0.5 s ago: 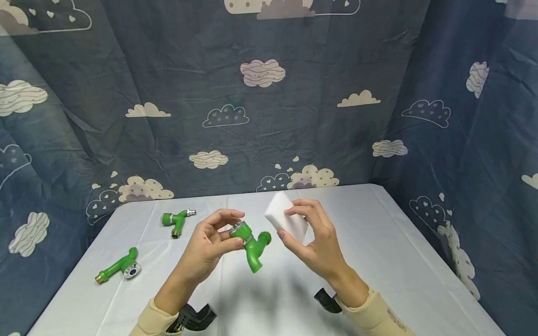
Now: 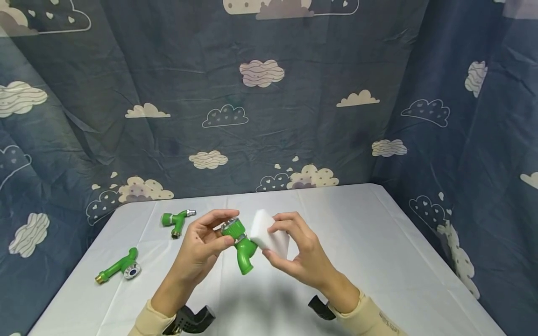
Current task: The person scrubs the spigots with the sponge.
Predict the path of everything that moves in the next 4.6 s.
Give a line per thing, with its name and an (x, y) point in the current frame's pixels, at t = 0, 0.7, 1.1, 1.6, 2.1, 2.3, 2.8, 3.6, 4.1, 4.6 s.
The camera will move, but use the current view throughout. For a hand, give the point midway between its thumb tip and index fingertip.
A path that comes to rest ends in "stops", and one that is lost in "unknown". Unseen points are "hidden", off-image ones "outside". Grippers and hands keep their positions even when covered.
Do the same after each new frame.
green spigot: (243, 245) (247, 225) (258, 228) (248, 222) (252, 231) (253, 239) (251, 244) (217, 229) (223, 232) (242, 235)
white sponge: (269, 234) (266, 234) (293, 212) (270, 230) (292, 214) (277, 231) (284, 220) (310, 217) (317, 217) (325, 219)
left hand: (245, 225) (246, 224) (253, 231) (251, 227) (254, 229) (250, 230) (244, 232) (223, 231) (230, 238) (249, 239)
right hand: (275, 240) (274, 238) (296, 216) (280, 232) (298, 215) (285, 232) (286, 225) (313, 217) (322, 217) (329, 220)

